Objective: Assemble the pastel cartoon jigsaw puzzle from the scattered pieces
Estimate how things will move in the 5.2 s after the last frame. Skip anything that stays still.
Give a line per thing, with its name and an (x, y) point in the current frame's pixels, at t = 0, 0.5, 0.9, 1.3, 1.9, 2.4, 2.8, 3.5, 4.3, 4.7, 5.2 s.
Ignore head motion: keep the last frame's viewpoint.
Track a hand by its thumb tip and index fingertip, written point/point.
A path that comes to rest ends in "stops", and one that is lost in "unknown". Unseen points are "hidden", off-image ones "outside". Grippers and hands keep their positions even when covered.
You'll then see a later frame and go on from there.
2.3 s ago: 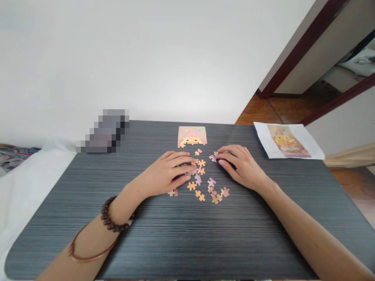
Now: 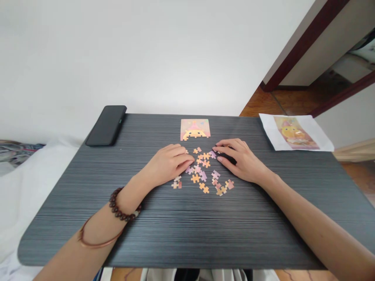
yellow and pink puzzle piece: (197, 151) (197, 151) (197, 151) (197, 151) (199, 153) (200, 154) (202, 154) (206, 146) (206, 141) stops
lilac puzzle piece: (213, 155) (220, 159) stops
left hand: (192, 160)/(191, 162) (191, 162)/(191, 164) (182, 152)/(183, 152) (185, 155)/(188, 151) (190, 165)/(198, 155) (192, 167)/(198, 157) (192, 168)/(199, 158) (192, 167)/(199, 159) (193, 166)/(201, 160) (195, 160)/(199, 158) (198, 142)/(204, 136)
right hand: (219, 158)/(211, 151) (220, 159)/(214, 157) (220, 162)/(209, 156) (218, 165)/(207, 157) (216, 161)/(209, 156) (213, 167)/(204, 157) (215, 165)/(207, 161) (216, 158)/(208, 151) (217, 154)/(208, 149) (220, 147)/(215, 146) (209, 144)/(208, 142)

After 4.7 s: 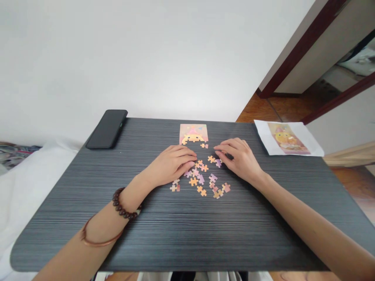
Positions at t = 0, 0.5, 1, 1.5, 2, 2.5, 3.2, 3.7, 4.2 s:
left hand: (194, 163)/(197, 161) (197, 146)/(202, 140) (197, 147)/(203, 142) (197, 147)/(203, 143) (198, 146)/(202, 143) (194, 142)/(201, 141) (183, 152)/(187, 153) (187, 164)/(189, 160) (187, 164)/(188, 161)
right hand: (218, 152)/(213, 151) (207, 149)/(206, 146) (208, 146)/(207, 146) (209, 145)/(206, 144) (209, 145)/(206, 146) (212, 143)/(210, 147) (213, 149)/(207, 151) (211, 156)/(209, 156) (208, 156)/(210, 156)

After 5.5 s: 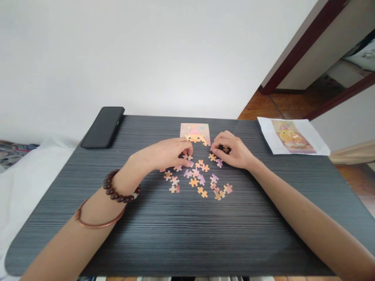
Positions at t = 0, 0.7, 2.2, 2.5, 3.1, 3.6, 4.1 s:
orange-yellow puzzle piece: (212, 157) (208, 153) (206, 146) stops
left hand: (190, 164)/(188, 159) (196, 163)/(192, 157) (196, 147)/(202, 141) (197, 148)/(204, 143) (198, 149)/(204, 143) (199, 150)/(205, 147) (198, 150)/(205, 146)
right hand: (214, 149)/(213, 154) (208, 156)/(210, 154) (210, 148)/(208, 147) (210, 148)/(208, 147) (209, 149)/(208, 149) (210, 148)/(210, 150) (214, 145)/(210, 143)

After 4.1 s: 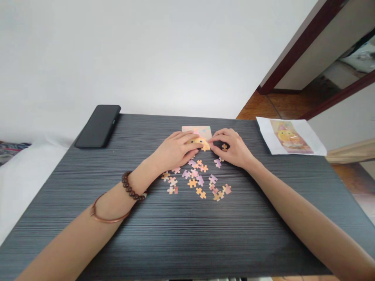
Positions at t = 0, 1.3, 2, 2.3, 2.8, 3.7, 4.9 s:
lilac puzzle piece: (217, 163) (217, 163) (217, 163) (217, 163) (217, 163) (217, 163) (213, 169)
left hand: (197, 150)/(203, 146) (186, 140)/(193, 135) (187, 145)/(193, 142) (188, 145)/(196, 143) (185, 144)/(194, 140) (175, 154)/(175, 154) (190, 172)/(194, 171)
right hand: (213, 145)/(209, 143) (210, 148)/(203, 143) (209, 149)/(203, 149) (208, 149)/(205, 148) (210, 148)/(206, 149) (213, 145)/(211, 147) (213, 169)/(213, 170)

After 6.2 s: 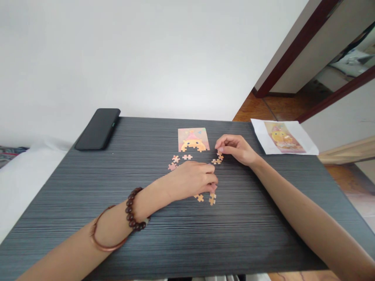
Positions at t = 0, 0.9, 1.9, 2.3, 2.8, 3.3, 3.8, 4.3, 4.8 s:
dusty pink puzzle piece: (214, 187) (194, 158) (194, 155) (193, 154) (197, 158) (199, 158) (202, 161) stops
left hand: (216, 191)/(213, 187) (192, 154)/(192, 155) (195, 157)/(194, 155) (185, 157)/(186, 153) (181, 155)/(182, 158) (185, 161)/(187, 164) (196, 161)/(198, 161) (194, 154)/(196, 155) (194, 158)/(198, 158)
right hand: (217, 150)/(216, 149) (210, 156)/(210, 157) (209, 153)/(204, 154) (209, 153)/(202, 154) (207, 159)/(198, 158) (207, 158)/(202, 156) (206, 157)/(205, 158) (206, 159)/(204, 160) (205, 159)/(207, 158)

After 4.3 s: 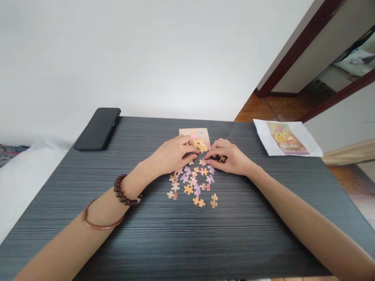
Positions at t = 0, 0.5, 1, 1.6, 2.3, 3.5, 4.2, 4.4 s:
dusty pink puzzle piece: (203, 162) (204, 161) (204, 159) (207, 156) stops
left hand: (195, 155)/(198, 155) (195, 159)/(199, 159) (197, 159)/(205, 150) stops
right hand: (207, 161)/(205, 161) (206, 160)/(208, 159) (211, 157)/(210, 156) stops

